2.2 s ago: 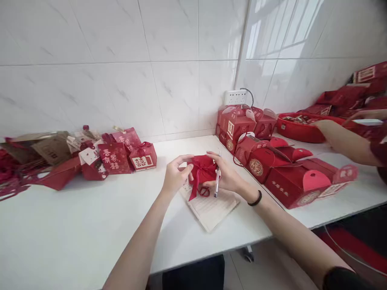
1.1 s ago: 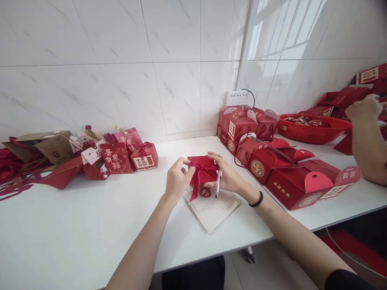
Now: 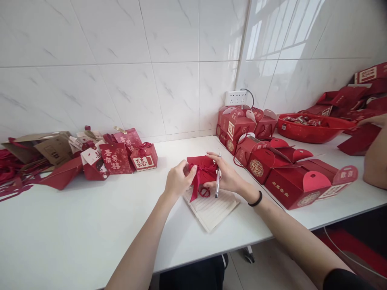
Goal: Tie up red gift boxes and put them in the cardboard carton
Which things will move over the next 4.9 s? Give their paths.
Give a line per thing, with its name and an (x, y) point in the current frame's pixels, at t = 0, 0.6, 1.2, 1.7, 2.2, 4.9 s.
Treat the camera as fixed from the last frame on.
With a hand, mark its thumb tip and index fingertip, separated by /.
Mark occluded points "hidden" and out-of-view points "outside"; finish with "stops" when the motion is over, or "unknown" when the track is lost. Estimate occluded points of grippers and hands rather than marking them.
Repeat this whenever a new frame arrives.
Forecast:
pen: (218, 176) (226, 173) (228, 170) (229, 167) (220, 177) (221, 186)
left hand: (194, 166)/(187, 174) (194, 168)/(185, 178) (192, 169)/(183, 179) (191, 168)/(182, 178) (184, 164)/(184, 175) unknown
right hand: (204, 188)/(206, 157) (212, 166)/(219, 167) (212, 163)/(219, 167) (215, 161)/(218, 164) (206, 185)/(208, 153) (210, 180)/(214, 175)

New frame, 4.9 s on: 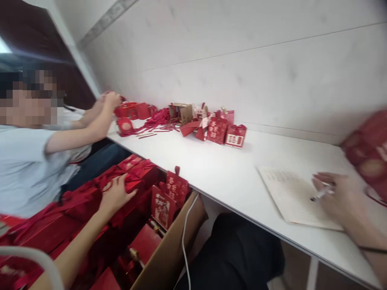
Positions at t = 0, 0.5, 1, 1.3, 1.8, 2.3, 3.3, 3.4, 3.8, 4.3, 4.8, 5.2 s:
pen: (323, 193) (349, 176) (329, 169) (320, 168) (318, 169) (319, 168) (343, 168) (343, 168) (331, 174) (343, 177) stops
small red gift box with white double-happiness label and bow: (236, 136) (236, 136) (236, 136) (236, 136) (236, 136) (236, 136) (236, 136) (236, 136) (238, 136) (299, 166) stops
left hand: (134, 189)/(127, 177) (213, 176)/(211, 161) (277, 171)/(280, 171) (279, 170)/(280, 171) (278, 170)/(281, 171) (279, 170)/(281, 171) (243, 138)/(230, 125) (245, 135)/(231, 124) (244, 136)/(233, 127) (288, 176)/(293, 145) (294, 160)/(283, 156) (295, 162)/(286, 166)
right hand: (311, 177)/(316, 179) (305, 164)/(305, 173) (295, 168)/(303, 174) (293, 170)/(303, 177) (292, 173)/(303, 180) (295, 174)/(304, 179) (319, 159)/(311, 169) (321, 159)/(311, 168) (317, 164)/(315, 166) (349, 153)/(324, 158) (329, 154)/(334, 162) (333, 155)/(331, 165)

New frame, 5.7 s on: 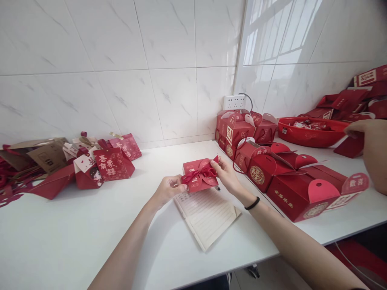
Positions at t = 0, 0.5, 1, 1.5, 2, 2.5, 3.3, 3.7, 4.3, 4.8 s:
small red gift box with white double-happiness label and bow: (200, 176) (196, 175) (193, 177) (190, 179) (196, 182) stops
left hand: (188, 186)/(179, 191) (181, 184)/(176, 190) (179, 172)/(177, 176) (185, 176)/(186, 176) (194, 180)/(194, 181) (197, 184)/(198, 184) (196, 184)/(199, 184) (196, 183)/(199, 183) (194, 183)/(195, 180) (193, 180)/(193, 184)
right hand: (210, 159)/(216, 166) (212, 159)/(217, 165) (203, 177)/(210, 181) (201, 189)/(203, 193) (215, 163)/(216, 176) (206, 178)/(210, 184) (206, 175)/(209, 186) (207, 181)/(212, 189) (208, 174)/(211, 179) (208, 174)/(209, 173)

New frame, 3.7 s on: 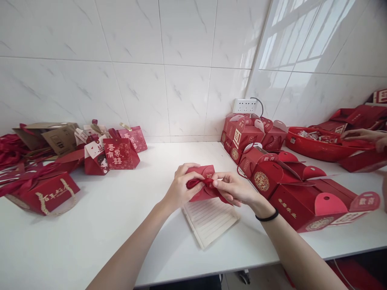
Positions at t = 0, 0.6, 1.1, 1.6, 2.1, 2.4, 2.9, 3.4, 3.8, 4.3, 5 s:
left hand: (200, 181)/(203, 181) (199, 181)/(200, 178) (198, 177)/(198, 182) (194, 174)/(191, 175) (194, 177)/(190, 177) (194, 176)/(195, 176) (194, 176)/(192, 178) (197, 182)/(198, 175) (193, 173)/(194, 174) (193, 176)/(188, 182) (190, 175)/(193, 175)
right hand: (213, 180)/(216, 189) (214, 174)/(216, 179) (214, 174)/(214, 173) (217, 173)/(215, 173) (217, 175)/(215, 173) (216, 175)/(214, 174) (216, 175)/(214, 174) (216, 175)/(215, 173) (218, 174)/(215, 174) (218, 173)/(215, 172) (224, 167)/(222, 168)

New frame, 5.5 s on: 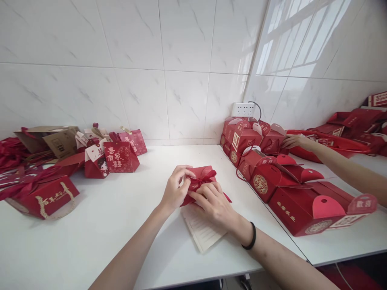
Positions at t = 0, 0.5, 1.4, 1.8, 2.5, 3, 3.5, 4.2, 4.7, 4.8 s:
left hand: (188, 178)/(194, 179) (199, 182)/(200, 180) (199, 181)/(200, 182) (198, 181)/(200, 182) (199, 180)/(197, 178) (196, 178)/(192, 183) (193, 178)/(192, 185) (196, 180)/(195, 185) stops
right hand: (194, 197)/(189, 194) (196, 200)/(192, 204) (210, 183)/(222, 192) (215, 195)/(226, 201) (209, 173)/(210, 182) (212, 173)/(209, 181) stops

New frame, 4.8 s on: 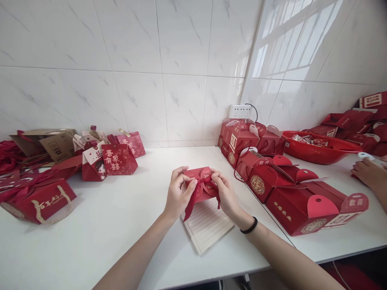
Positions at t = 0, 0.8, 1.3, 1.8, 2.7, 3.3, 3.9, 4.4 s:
small red gift box with white double-happiness label and bow: (201, 184) (201, 184) (201, 184) (201, 184) (200, 184) (200, 184) (196, 187) (191, 185)
left hand: (194, 179)/(192, 186) (191, 179)/(190, 186) (192, 178)/(188, 186) (191, 177)/(189, 186) (188, 176)/(186, 184) (185, 174)/(185, 178) (193, 175)/(187, 163) (194, 189)/(193, 165)
right hand: (212, 173)/(209, 181) (212, 174)/(209, 180) (209, 173)/(211, 181) (211, 172)/(210, 179) (210, 173)/(212, 182) (212, 171)/(211, 179) (215, 168)/(211, 174) (213, 186)/(211, 179)

